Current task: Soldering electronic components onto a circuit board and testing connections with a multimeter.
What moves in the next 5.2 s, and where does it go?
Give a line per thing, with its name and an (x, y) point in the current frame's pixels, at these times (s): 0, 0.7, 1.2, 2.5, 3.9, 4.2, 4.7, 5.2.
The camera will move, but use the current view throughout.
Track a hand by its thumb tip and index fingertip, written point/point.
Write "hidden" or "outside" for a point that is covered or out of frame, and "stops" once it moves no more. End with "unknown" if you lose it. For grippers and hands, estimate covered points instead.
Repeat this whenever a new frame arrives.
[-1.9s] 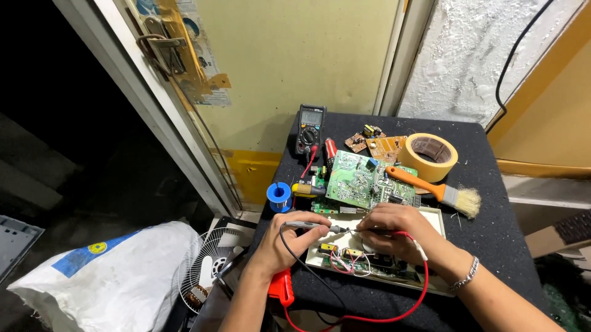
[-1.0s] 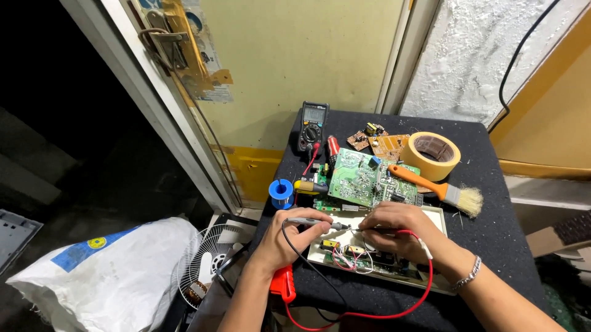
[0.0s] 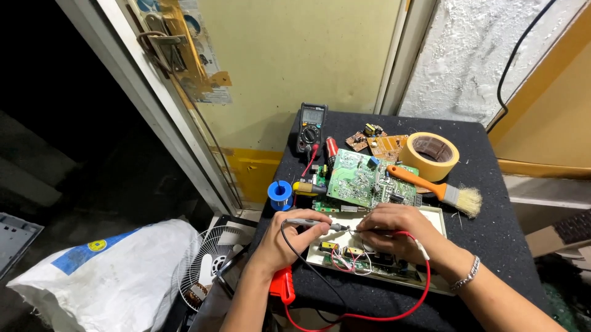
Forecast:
grey multimeter probe with black lead: (314, 223) (317, 225) (315, 224) (282, 258) hidden hidden hidden hidden
multimeter probe with red lead: (384, 232) (386, 233) (383, 232) (355, 292) hidden hidden hidden hidden
red utility knife: (282, 279) (282, 279) (282, 279) (282, 279) (537, 268) (537, 260) (525, 212) (449, 168)
left hand: (328, 227)/(331, 225) (332, 227)/(335, 222) (330, 228)/(333, 222) (282, 266)/(267, 239) (339, 234)/(345, 225) (340, 227)/(344, 228) (380, 192)/(382, 192) (405, 163)/(407, 165)
right hand: (360, 236)/(360, 235) (363, 237)/(363, 237) (362, 236)/(362, 235) (372, 315)/(347, 296) (519, 227)/(513, 233) (510, 227)/(506, 234) (474, 190)/(475, 189) (413, 166)/(408, 154)

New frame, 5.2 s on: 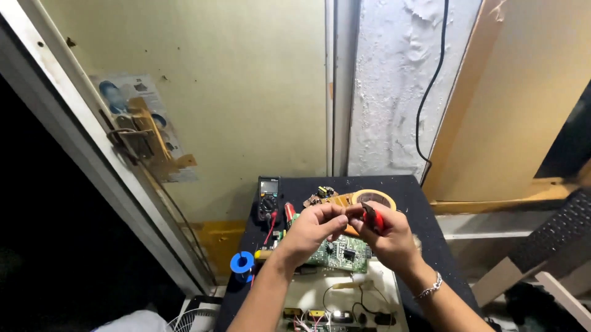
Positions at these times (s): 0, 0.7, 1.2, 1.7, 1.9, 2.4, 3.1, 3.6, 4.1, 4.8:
red utility knife: (373, 219) (372, 208) (357, 219) (360, 218) (359, 219) (382, 204) (363, 219) (363, 216) (370, 209) (363, 218)
left hand: (348, 217)/(351, 219) (348, 205)/(349, 202) (337, 200)/(340, 199) (338, 201)/(340, 199) (338, 202)/(341, 201) (344, 210)/(345, 208) stops
right hand: (353, 220)/(348, 210) (366, 210)/(366, 197) (351, 219)/(346, 202) (352, 217)/(347, 199) (350, 219)/(344, 202) (368, 201)/(367, 186) (355, 220)/(344, 206) (356, 217)/(347, 205) (365, 205)/(358, 195) (357, 214)/(347, 207)

